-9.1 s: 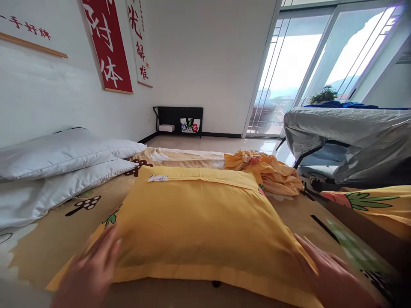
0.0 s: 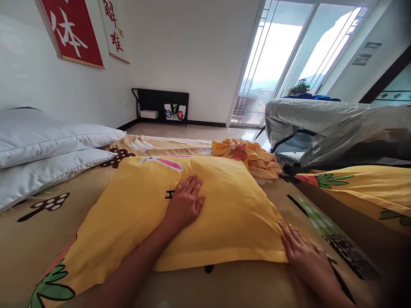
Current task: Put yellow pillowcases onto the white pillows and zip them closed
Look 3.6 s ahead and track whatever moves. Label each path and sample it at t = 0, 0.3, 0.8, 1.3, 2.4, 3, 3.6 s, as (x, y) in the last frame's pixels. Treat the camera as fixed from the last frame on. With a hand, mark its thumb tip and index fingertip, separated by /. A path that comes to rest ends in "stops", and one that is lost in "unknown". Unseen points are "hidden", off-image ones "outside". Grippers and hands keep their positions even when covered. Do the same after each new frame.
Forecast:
left hand: (202, 196)/(202, 181) (202, 196)/(201, 180) (198, 203)/(200, 187) (127, 230)/(122, 210) (119, 244)/(117, 217) (202, 222)/(202, 197) (201, 221)/(201, 197)
right hand: (292, 243)/(278, 223) (221, 199)/(221, 178) (224, 200)/(222, 183) (265, 217)/(266, 204) unknown

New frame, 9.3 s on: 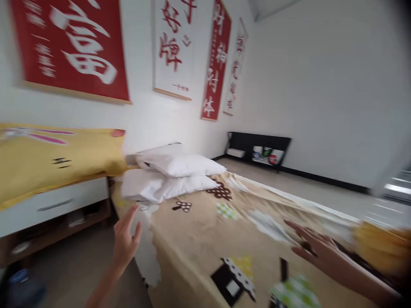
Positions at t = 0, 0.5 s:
left hand: (141, 222)/(140, 207) (299, 268)/(306, 255)
right hand: (292, 246)/(288, 225) outside

